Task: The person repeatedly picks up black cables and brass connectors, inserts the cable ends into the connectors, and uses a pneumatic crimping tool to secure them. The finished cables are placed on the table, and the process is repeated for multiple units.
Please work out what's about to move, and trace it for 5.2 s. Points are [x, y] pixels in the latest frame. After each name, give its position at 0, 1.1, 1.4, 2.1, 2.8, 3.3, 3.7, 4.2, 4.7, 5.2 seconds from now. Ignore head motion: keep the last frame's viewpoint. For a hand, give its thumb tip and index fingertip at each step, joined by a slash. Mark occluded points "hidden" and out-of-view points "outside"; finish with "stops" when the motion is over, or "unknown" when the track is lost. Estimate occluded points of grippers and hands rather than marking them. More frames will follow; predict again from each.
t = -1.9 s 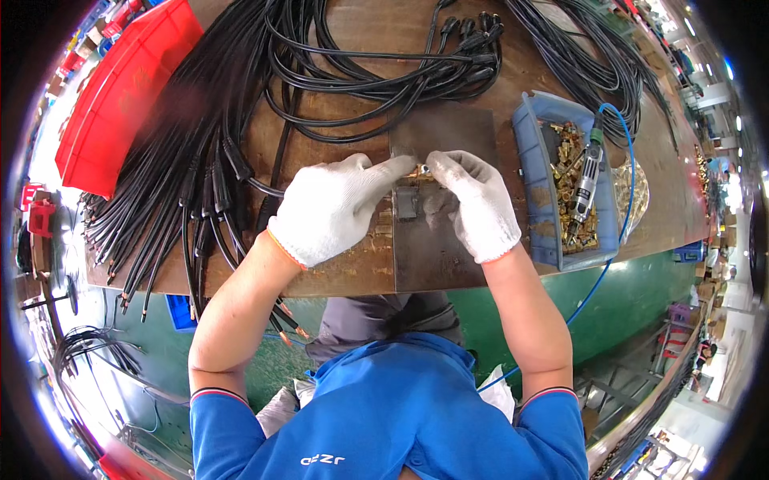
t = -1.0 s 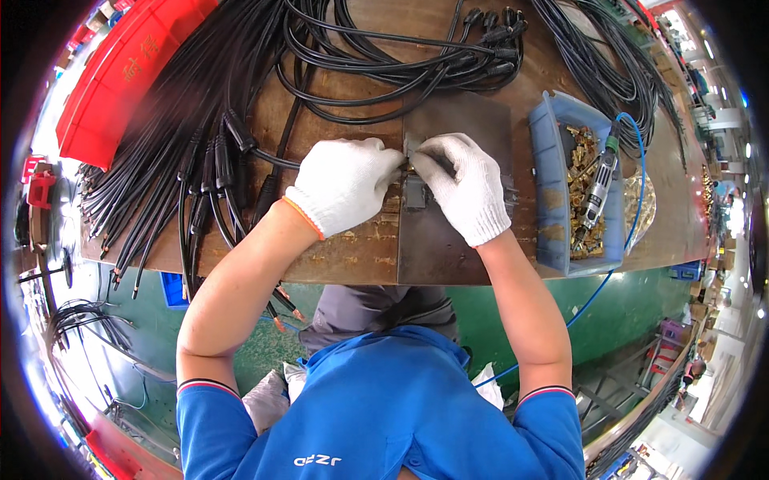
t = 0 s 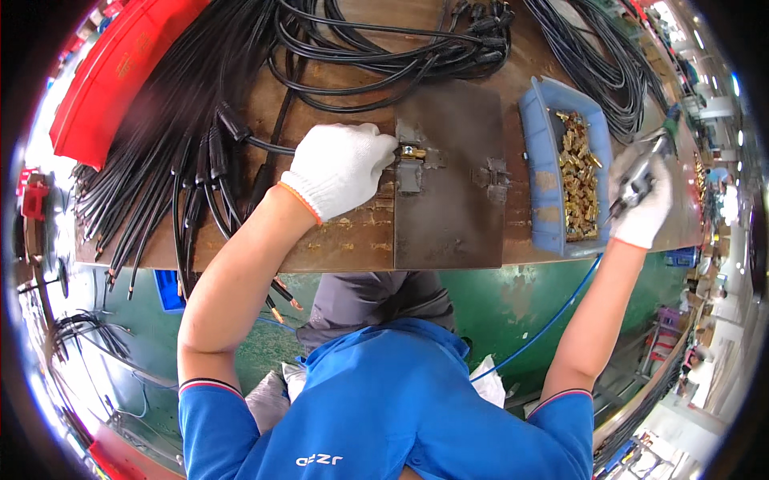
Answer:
pneumatic driver with blue hose: [639, 172] [481, 79] [473, 87] [467, 85] [603, 165] stops
black cable with rubber sleeve: [274, 149] [272, 148] [273, 149] [270, 146] [263, 152] [273, 151] [281, 152] [340, 113] [353, 162] [360, 171]
brass connector: [413, 152] [414, 154] [413, 154] [411, 155] [420, 165] [434, 166] [438, 171] [498, 108] [448, 163] [449, 174]
left hand: [385, 157]/[386, 147] [381, 159]/[383, 150] [385, 159]/[381, 154] [377, 158]/[386, 144] [392, 169]/[402, 151] [403, 173]/[412, 151] [402, 185]/[406, 167] [275, 130]/[291, 79] [355, 190]/[370, 141] [367, 201]/[364, 144]
right hand: [656, 152]/[645, 139] [413, 127]/[422, 83] [407, 102]/[424, 66] [406, 92]/[415, 61] [600, 133]/[605, 136] [453, 169]/[452, 146] [446, 168]/[428, 162] [524, 97]/[497, 96] [453, 183]/[456, 145] [456, 189]/[461, 166]

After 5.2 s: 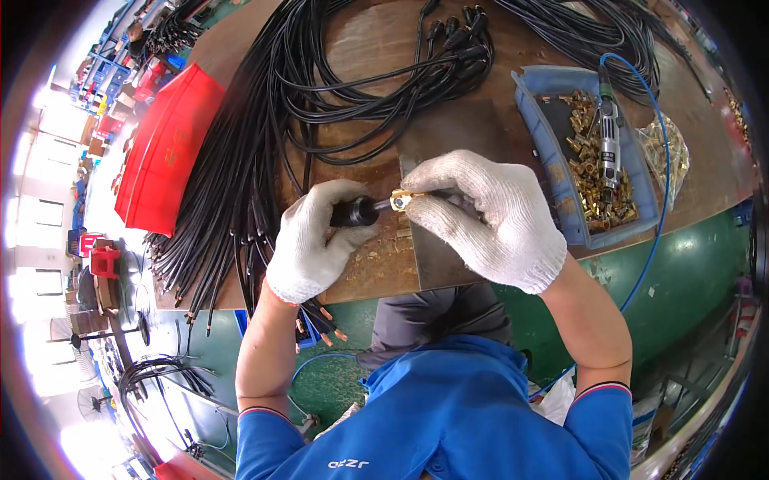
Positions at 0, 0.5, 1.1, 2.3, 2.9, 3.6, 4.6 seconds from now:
black cable with rubber sleeve: [354, 212] [364, 214] [381, 187] [388, 127] [378, 185] [465, 55] [465, 55]
brass connector: [405, 199] [393, 211] [410, 175] hidden [422, 187] [477, 24] hidden
black cable with rubber sleeve: hidden hidden hidden hidden hidden [254, 261] [270, 273]
left hand: [375, 234]/[361, 189] [384, 240]/[377, 194] [388, 210]/[385, 131] [432, 106]/[448, 108] [334, 144]/[386, 149] [362, 236]/[352, 213] [284, 280]/[248, 247]
right hand: [412, 210]/[414, 189] [407, 219]/[405, 202] [402, 184]/[399, 178] [414, 102]/[399, 110] [393, 206]/[396, 166] [484, 63]/[472, 59] [305, 289]/[316, 281]

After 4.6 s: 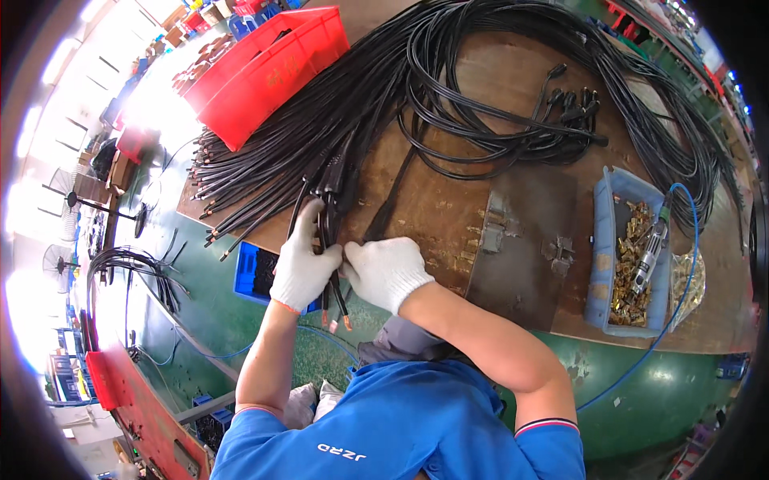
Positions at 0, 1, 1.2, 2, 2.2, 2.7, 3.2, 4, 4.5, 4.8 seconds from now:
black cable with rubber sleeve: [327, 234] [427, 241] [425, 239] [426, 229] [419, 230] [415, 224] [401, 213] [396, 218] [386, 213] [384, 206]
brass connector: hidden hidden hidden hidden hidden [537, 234] [516, 230] [511, 236] [494, 227] [489, 218]
left hand: [334, 246]/[314, 200] [403, 240]/[412, 229] [397, 234]/[406, 227] [462, 247]/[490, 229] [462, 251]/[493, 232] [463, 243]/[492, 224] [469, 240]/[497, 218] [465, 245]/[500, 227] [468, 232]/[475, 218] [469, 221]/[473, 209]
right hand: [348, 263]/[360, 260] [472, 280]/[482, 274] [483, 273]/[489, 271] [628, 279]/[628, 265] [630, 270]/[630, 260] [548, 239]/[542, 221] [530, 236]/[523, 217] [522, 242]/[514, 226] [499, 236]/[499, 222] [499, 224]/[501, 210]

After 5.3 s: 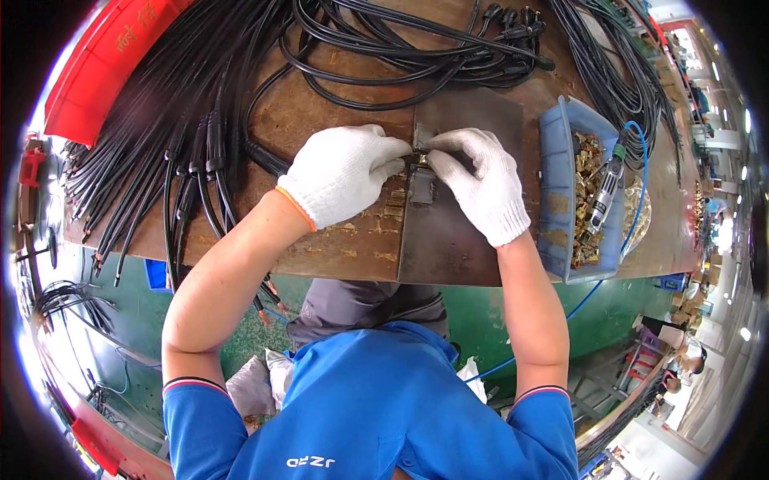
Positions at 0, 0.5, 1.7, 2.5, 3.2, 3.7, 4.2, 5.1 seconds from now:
pneumatic driver with blue hose: [607, 191] [609, 184] [537, 122] [503, 114] [505, 103] [628, 181] [606, 199] [606, 199]
black cable with rubber sleeve: [279, 166] [274, 164] [270, 163] [269, 163] [268, 159] [286, 175] [277, 169] [378, 155]
brass connector: [421, 158] [428, 160] [425, 160] [425, 161] [423, 158] [440, 181] [450, 180] [550, 146]
left hand: [395, 164]/[403, 148] [393, 160]/[400, 146] [391, 159]/[400, 143] [388, 160]/[399, 145] [390, 156]/[398, 140] [404, 187]/[413, 161] [413, 190]/[419, 164] [296, 149]/[322, 101]
right hand: [436, 158]/[437, 147] [589, 189]/[613, 170] [512, 102]/[510, 68] [521, 87]/[474, 64] [534, 64]/[497, 41] [628, 146]/[629, 151] [535, 163]/[532, 144] [573, 139]/[545, 129]

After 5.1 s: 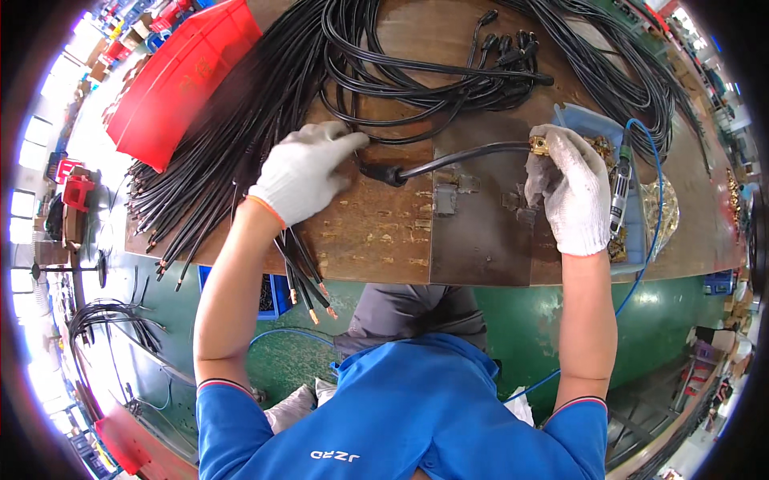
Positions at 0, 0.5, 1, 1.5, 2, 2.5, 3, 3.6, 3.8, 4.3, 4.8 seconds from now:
black cable with rubber sleeve: [402, 174] [437, 209] [428, 224] [437, 236] [440, 239] [454, 238] [475, 176] [459, 90] [443, 96] [445, 103] [443, 190]
brass connector: [540, 145] [506, 209] [491, 237] [488, 251] [486, 252] [480, 243] [503, 170] [461, 131] [463, 143] [467, 174] [471, 211]
left hand: [341, 177]/[359, 138] [415, 230]/[431, 181] [403, 241]/[410, 203] [430, 261]/[427, 208] [425, 260]/[432, 217] [435, 258]/[451, 216] [468, 185]/[512, 133] [466, 52]/[479, 78] [469, 99]/[477, 108] [468, 100]/[480, 105] [393, 127]/[444, 140]
right hand: [555, 133]/[534, 132] [513, 216]/[507, 198] [492, 253]/[500, 228] [486, 269]/[498, 240] [487, 269]/[497, 248] [489, 251]/[494, 237] [482, 164]/[478, 158] [505, 80]/[478, 84] [467, 76]/[440, 92] [466, 88]/[448, 95] [431, 221]/[456, 174]

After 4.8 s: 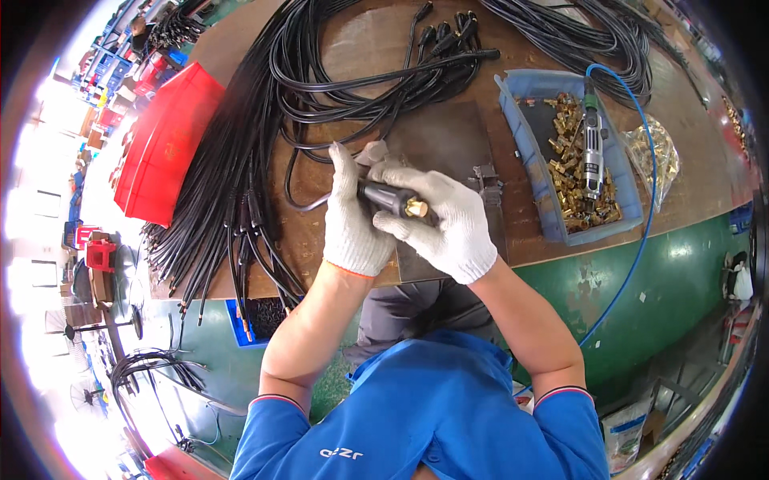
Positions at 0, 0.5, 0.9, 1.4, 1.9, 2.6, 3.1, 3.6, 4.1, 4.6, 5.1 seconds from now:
black cable with rubber sleeve: [380, 196] [421, 69] [416, 64] hidden hidden hidden hidden hidden hidden hidden hidden
black cable with rubber sleeve: hidden hidden [281, 240] [281, 240] [278, 239] [351, 193] [322, 204] [307, 197] [296, 196] [290, 188] [287, 186]
brass connector: hidden hidden hidden hidden hidden hidden hidden hidden hidden [449, 150] [408, 160]
left hand: [325, 151]/[378, 148] [395, 209]/[410, 201] [241, 251]/[235, 242] [238, 258]/[236, 257] [252, 263]/[250, 262] [328, 231]/[317, 192] [343, 218]/[358, 190] [359, 213]/[372, 193] [367, 208]/[390, 188] [361, 190]/[382, 161] [359, 184]/[377, 155]
right hand: [377, 226]/[387, 177] [431, 38]/[438, 35] [305, 276]/[318, 267] [295, 268]/[305, 261] [271, 264]/[291, 232] [373, 223]/[379, 196] [398, 225]/[404, 216] [528, 113]/[529, 107] [555, 136]/[556, 129] [467, 137]/[451, 127] [428, 159]/[416, 145]

